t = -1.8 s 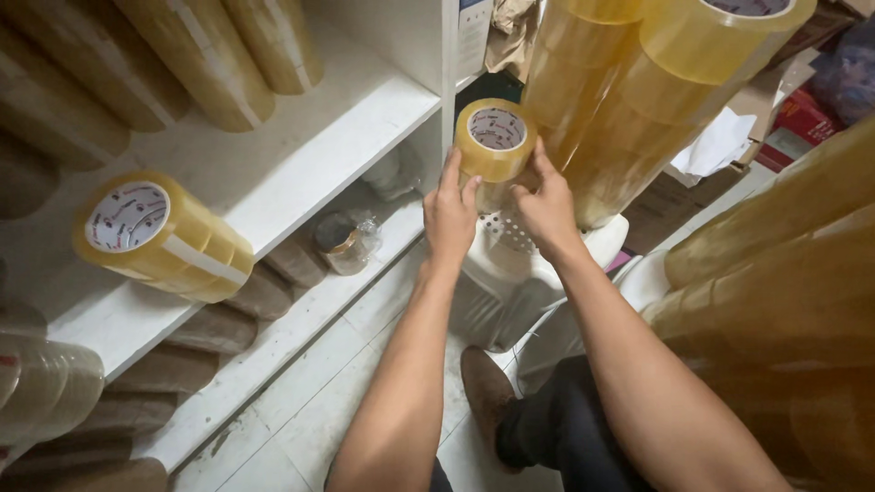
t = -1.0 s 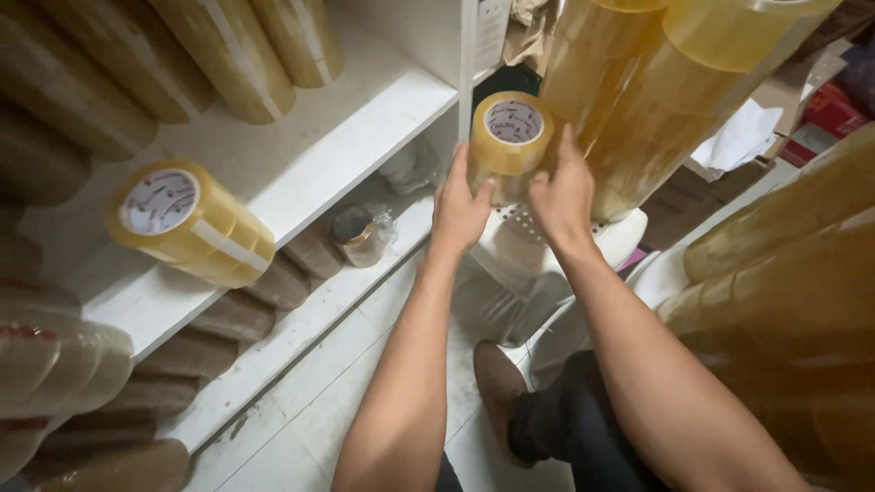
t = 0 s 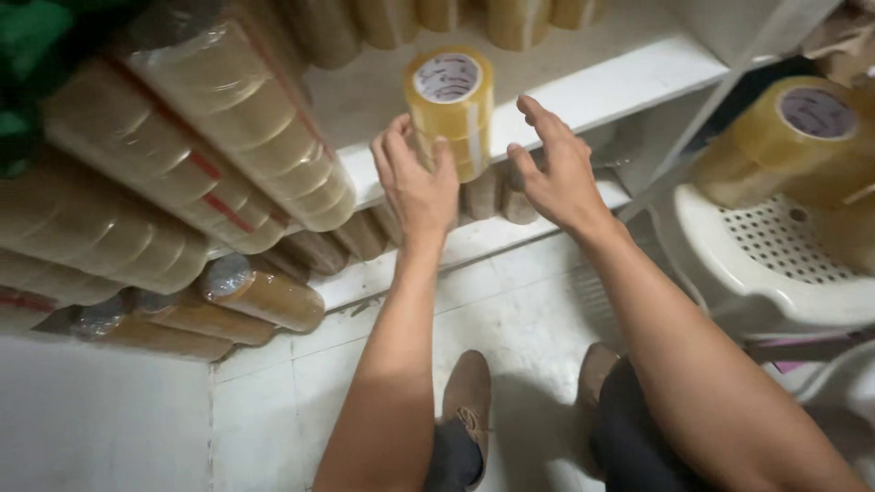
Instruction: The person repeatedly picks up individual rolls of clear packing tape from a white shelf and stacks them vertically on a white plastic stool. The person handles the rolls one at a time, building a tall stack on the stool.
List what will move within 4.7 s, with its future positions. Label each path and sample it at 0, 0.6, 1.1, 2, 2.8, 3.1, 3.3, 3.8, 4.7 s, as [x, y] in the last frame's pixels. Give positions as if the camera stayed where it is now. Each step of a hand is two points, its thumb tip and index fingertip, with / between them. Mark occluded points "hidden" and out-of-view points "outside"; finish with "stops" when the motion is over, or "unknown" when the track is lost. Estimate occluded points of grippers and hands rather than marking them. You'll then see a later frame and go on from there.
clear packing tape roll: [448, 90] [449, 90] [487, 67] [834, 66] [864, 90] [861, 92] [849, 112] stops
clear packing tape roll: [453, 138] [453, 138] [453, 138] [453, 138] [453, 138] [453, 138] [453, 138] [453, 138] [451, 120]
left hand: [438, 140]/[407, 117] [454, 133]/[402, 107] [487, 121]/[434, 83] [804, 123]/[757, 59] [843, 135]/[799, 79] [845, 132]/[797, 78] [852, 138]/[794, 79] [615, 93]/[616, 66] [465, 162]/[394, 113]
right hand: [513, 151]/[521, 100] [483, 154]/[495, 87] [516, 149]/[539, 76] [835, 158]/outside [859, 186]/outside [864, 181]/outside [859, 184]/outside [696, 156]/[734, 90] [474, 184]/[493, 121]

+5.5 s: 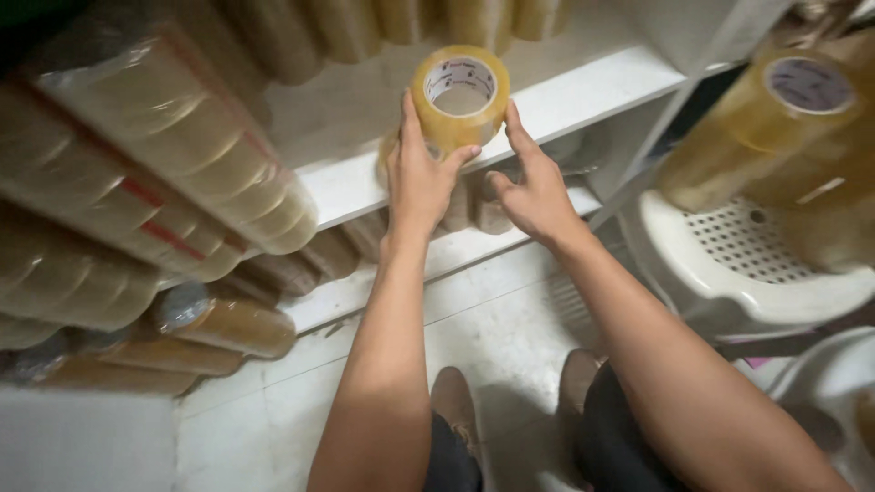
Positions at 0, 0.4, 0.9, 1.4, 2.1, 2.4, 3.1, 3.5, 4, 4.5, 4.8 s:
clear packing tape roll: [461, 96] [601, 70] [827, 50] [859, 66] [857, 65] [857, 64] [826, 88] stops
clear packing tape roll: [428, 168] [428, 168] [428, 168] [428, 168] [428, 168] [428, 168] [428, 168] [428, 168] [416, 165] [435, 144] [486, 107]
left hand: [477, 150]/[402, 90] [611, 137]/[546, 69] [802, 125]/[749, 29] [850, 130]/[796, 37] [842, 126]/[782, 38] [848, 124]/[785, 38] [580, 117]/[557, 105] [399, 147]/[393, 144] [419, 194]/[374, 164] [432, 174]/[390, 138] [491, 146]/[436, 106]
right hand: [499, 181]/[508, 101] [625, 168]/[670, 84] [821, 162]/outside [833, 172]/outside [842, 168]/outside [825, 166]/outside [652, 154]/[678, 96] [484, 187]/[499, 145] [437, 204]/[453, 159] [455, 188]/[471, 140] [512, 161]/[531, 106]

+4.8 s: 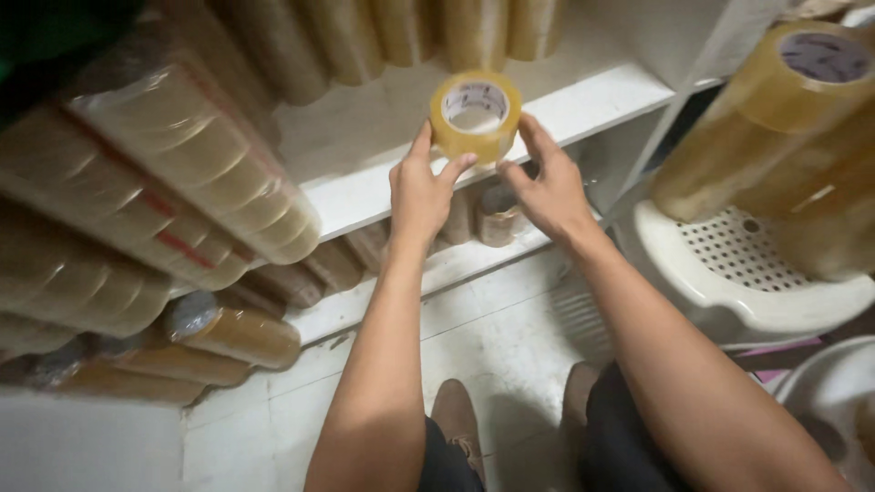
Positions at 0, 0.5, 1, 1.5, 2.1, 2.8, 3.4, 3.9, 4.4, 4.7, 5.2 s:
clear packing tape roll: [476, 116] [698, 11] outside outside [871, 25] [863, 27] [851, 43] stops
clear packing tape roll: hidden hidden hidden hidden outside outside outside outside outside outside [466, 24]
clear packing tape roll: hidden hidden hidden hidden [489, 8] [489, 8] [489, 8] [489, 8] outside outside [469, 60]
clear packing tape roll: hidden hidden hidden hidden [491, 37] [491, 37] [491, 37] [491, 37] [478, 24] [481, 29] [470, 89]
clear packing tape roll: hidden hidden hidden hidden [492, 61] [492, 61] [492, 61] [492, 61] [479, 50] [481, 57] [471, 115]
left hand: [479, 152]/[429, 117] [684, 74]/[643, 14] [868, 60]/outside [862, 64]/[793, 0] [862, 65]/[785, 16] [852, 82]/[787, 6] [762, 73]/[713, 44] [517, 102]/[495, 102] [486, 66]/[444, 32] [477, 59]/[455, 37] [486, 99]/[438, 91]
right hand: [500, 166]/[518, 115] [729, 101]/[795, 13] outside [844, 147]/outside [836, 142]/outside [814, 150]/outside [854, 139]/outside [570, 137]/[561, 96] [491, 52]/[502, 38] [498, 41]/[505, 33] [494, 133]/[502, 92]

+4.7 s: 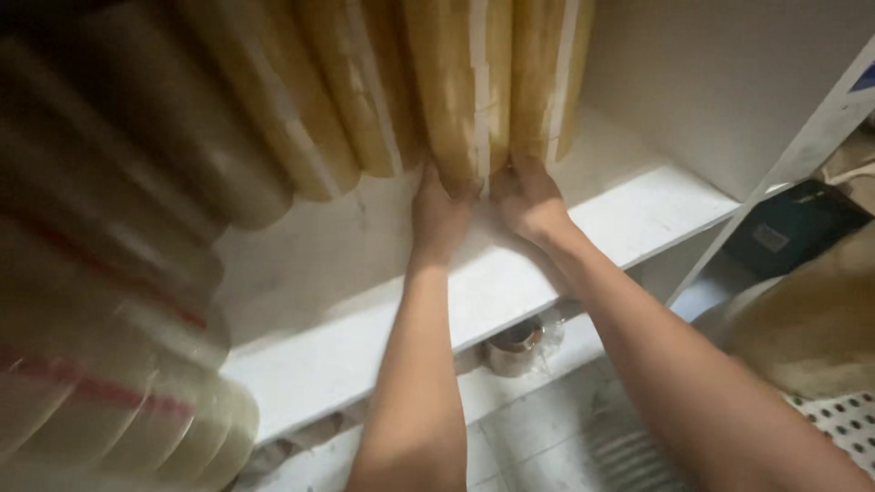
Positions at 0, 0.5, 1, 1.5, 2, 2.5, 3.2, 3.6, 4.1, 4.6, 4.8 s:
clear packing tape roll: outside [432, 17] [404, 116] [399, 98] [777, 56] outside outside outside outside stops
clear packing tape roll: [452, 70] [441, 94] [423, 199] [425, 174] [425, 174] [425, 174] [425, 174] [425, 174] [425, 174] [421, 167] [420, 157]
clear packing tape roll: [461, 64] [450, 148] [435, 255] [445, 246] stops
clear packing tape roll: [466, 109] [457, 191] [445, 297] [455, 295] stops
clear packing tape roll: [470, 145] [462, 224] [453, 327] [461, 321] stops
clear packing tape roll: [473, 175] [466, 252] [457, 347] [466, 339] stops
left hand: [468, 177]/[439, 152] [485, 243]/[418, 225] [476, 353]/[397, 315] [422, 174]/[309, 136] [765, 226]/[605, 108] outside outside outside [465, 253]/[445, 230] [455, 227]/[339, 188] [456, 220]/[332, 173]
right hand: [494, 159]/[501, 146] [499, 276]/[504, 218] [476, 356]/[484, 283] [440, 180]/[506, 66] outside outside outside outside [711, 307]/[708, 168] [478, 291]/[510, 167] [482, 280]/[511, 160]

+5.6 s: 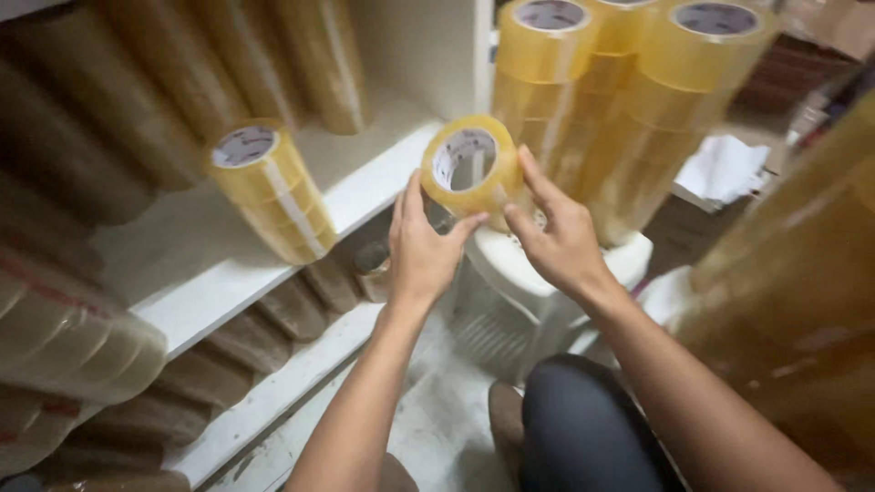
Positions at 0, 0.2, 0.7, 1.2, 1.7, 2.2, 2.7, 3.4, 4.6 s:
clear packing tape roll: [470, 164] [543, 214] [568, 244] [564, 244] stops
clear packing tape roll: [253, 159] [253, 159] [253, 159] [253, 159] [253, 159] [253, 159] [242, 157] [355, 126] [575, 217]
left hand: [487, 217]/[416, 167] [548, 259]/[495, 205] [571, 276]/[531, 226] [563, 276]/[532, 226] [532, 248]/[514, 207] [285, 165]/[278, 152] [275, 184]/[192, 172] [368, 172]/[303, 141] [561, 251]/[536, 205]
right hand: [511, 210]/[521, 149] [575, 249]/[587, 207] [592, 278]/[595, 251] [584, 287]/[598, 256] [585, 264]/[602, 230] [352, 172]/[344, 137] [273, 182]/[287, 144] [389, 159]/[388, 108] [613, 267]/[612, 222]

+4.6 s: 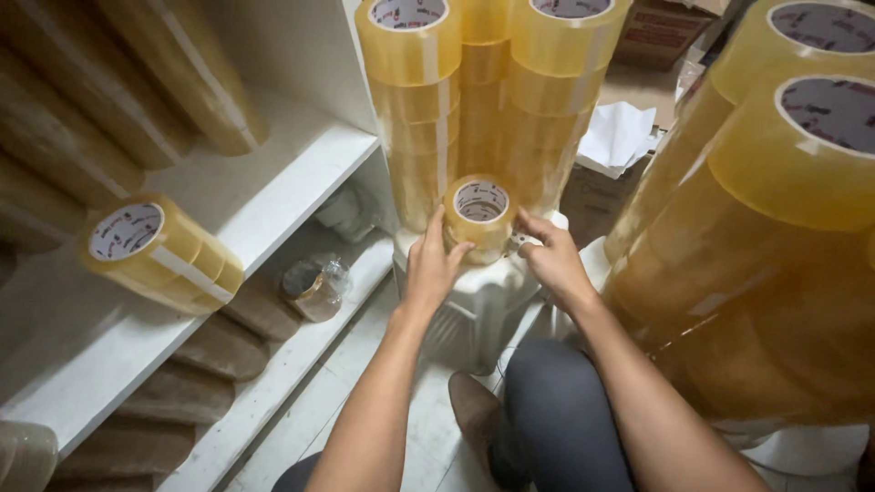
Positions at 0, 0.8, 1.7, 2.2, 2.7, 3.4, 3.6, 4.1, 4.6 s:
clear packing tape roll: [134, 239] [134, 239] [134, 239] [134, 239] [120, 235] [230, 238] [281, 235] [381, 210] [470, 192]
left hand: [472, 246]/[440, 203] [468, 248]/[440, 206] [267, 195]/[260, 189] [168, 275]/[65, 277] [158, 272]/[74, 271] [258, 282]/[174, 265] [298, 279]/[220, 256] [385, 261]/[329, 225] [468, 242]/[422, 202]
right hand: [524, 253]/[517, 208] [518, 248]/[512, 209] [346, 237]/[310, 206] [201, 272]/[190, 218] [174, 274]/[156, 210] [288, 281]/[268, 216] [344, 285]/[328, 220] [427, 255]/[424, 201] [511, 243]/[516, 187]

